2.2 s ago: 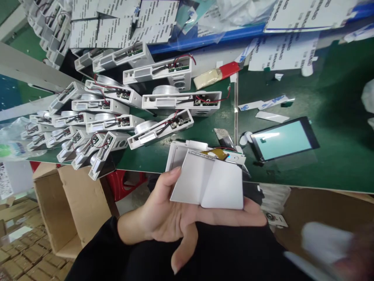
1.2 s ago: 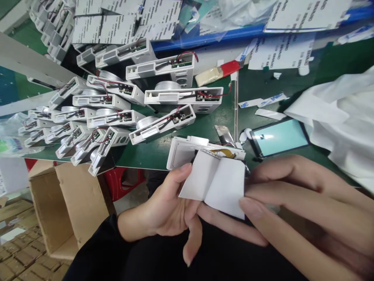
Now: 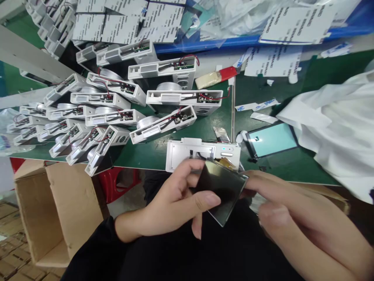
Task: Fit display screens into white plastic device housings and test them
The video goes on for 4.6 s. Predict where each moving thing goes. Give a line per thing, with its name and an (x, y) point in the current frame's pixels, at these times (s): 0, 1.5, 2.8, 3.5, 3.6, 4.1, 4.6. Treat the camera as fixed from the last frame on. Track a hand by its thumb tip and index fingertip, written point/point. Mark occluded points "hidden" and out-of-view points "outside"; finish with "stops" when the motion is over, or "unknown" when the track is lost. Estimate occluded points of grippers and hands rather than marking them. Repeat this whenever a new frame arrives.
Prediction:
display screen with yellow ribbon cable: (220, 190) (214, 187) (223, 185) (225, 187) (224, 189) (237, 183) (228, 193)
left hand: (223, 196)/(214, 175) (206, 185)/(201, 192) (210, 196)/(207, 205) (216, 207)/(210, 169) (216, 210)/(215, 172) (216, 226)/(221, 213) (204, 188)/(209, 191)
right hand: (243, 198)/(215, 188) (218, 186)/(222, 204) (214, 193)/(229, 212) (229, 185)/(250, 213) (229, 188)/(251, 217) (244, 179)/(261, 212) (232, 183)/(248, 219)

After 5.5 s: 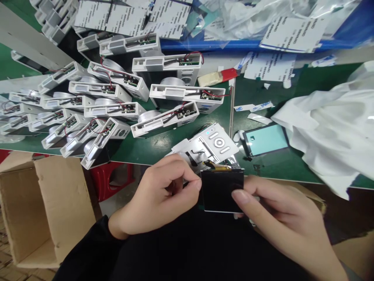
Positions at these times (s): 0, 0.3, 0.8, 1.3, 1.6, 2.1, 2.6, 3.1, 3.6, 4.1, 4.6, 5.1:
display screen with yellow ribbon cable: (223, 190) (224, 191) (229, 189) (249, 178) (258, 148) (240, 126) (239, 138) stops
white plastic device housing with buttons: (203, 150) (203, 150) (203, 150) (199, 152) (198, 152) (200, 155) (199, 157) (203, 155) (207, 157) (207, 156) (215, 154) (213, 151)
left hand: (198, 182)/(194, 195) (197, 182)/(195, 193) (194, 179)/(193, 191) (186, 178)/(178, 164) (200, 193)/(185, 154) (203, 192)/(190, 157) (203, 188)/(190, 162) (204, 181)/(193, 161) (210, 181)/(196, 162) (210, 179)/(200, 159) (211, 179)/(202, 160) (210, 173)/(204, 155)
right hand: (229, 187)/(243, 215) (230, 187)/(244, 215) (236, 185)/(251, 214) (257, 167)/(258, 194) (260, 138)/(277, 200) (246, 152)/(233, 140) (214, 168)/(199, 162) (216, 162)/(204, 158) (234, 166)/(209, 161) (236, 166)/(213, 161) (230, 162)/(216, 161) (244, 160)/(221, 158)

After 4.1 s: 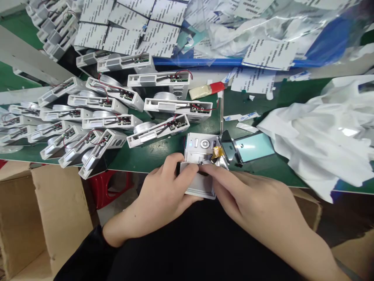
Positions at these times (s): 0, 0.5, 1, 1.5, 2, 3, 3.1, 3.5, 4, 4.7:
display screen with yellow ribbon cable: (228, 146) (228, 146) (228, 146) (238, 153) (283, 179) (239, 200) (235, 202) (254, 187) (218, 133) (216, 132)
white plastic device housing with buttons: (200, 165) (206, 163) (205, 160) (203, 163) (209, 165) (209, 168) (210, 164) (210, 166) (206, 165) (203, 161)
left hand: (203, 187)/(194, 168) (204, 187)/(195, 169) (203, 181)/(197, 164) (191, 185)/(196, 167) (230, 203)/(223, 156) (214, 164)/(245, 161) (213, 161)/(245, 159) (220, 173)/(223, 166) (210, 166)/(201, 112) (212, 200)/(196, 159)
right hand: (225, 175)/(205, 170) (221, 170)/(208, 169) (231, 169)/(212, 167) (236, 157)/(233, 132) (302, 168)/(258, 157) unknown

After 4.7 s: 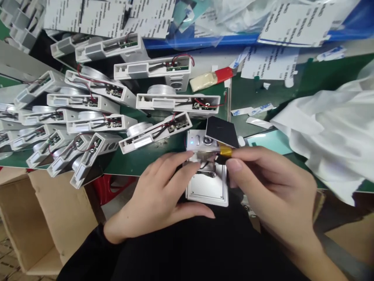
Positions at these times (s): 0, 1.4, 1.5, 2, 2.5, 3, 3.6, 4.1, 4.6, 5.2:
left hand: (218, 213)/(198, 165) (226, 205)/(200, 171) (225, 202)/(200, 171) (223, 203)/(200, 172) (220, 207)/(208, 173) (220, 204)/(201, 172) (226, 201)/(199, 170) (221, 208)/(202, 176) (222, 205)/(206, 172) (219, 210)/(202, 175)
right hand: (223, 161)/(221, 163) (218, 162)/(213, 165) (219, 162)/(217, 164) (216, 164)/(216, 166) (213, 163)/(213, 165) (214, 162)/(212, 164) (220, 162)/(220, 168) (213, 163)/(212, 166) (214, 165)/(215, 170) (218, 167)/(218, 177)

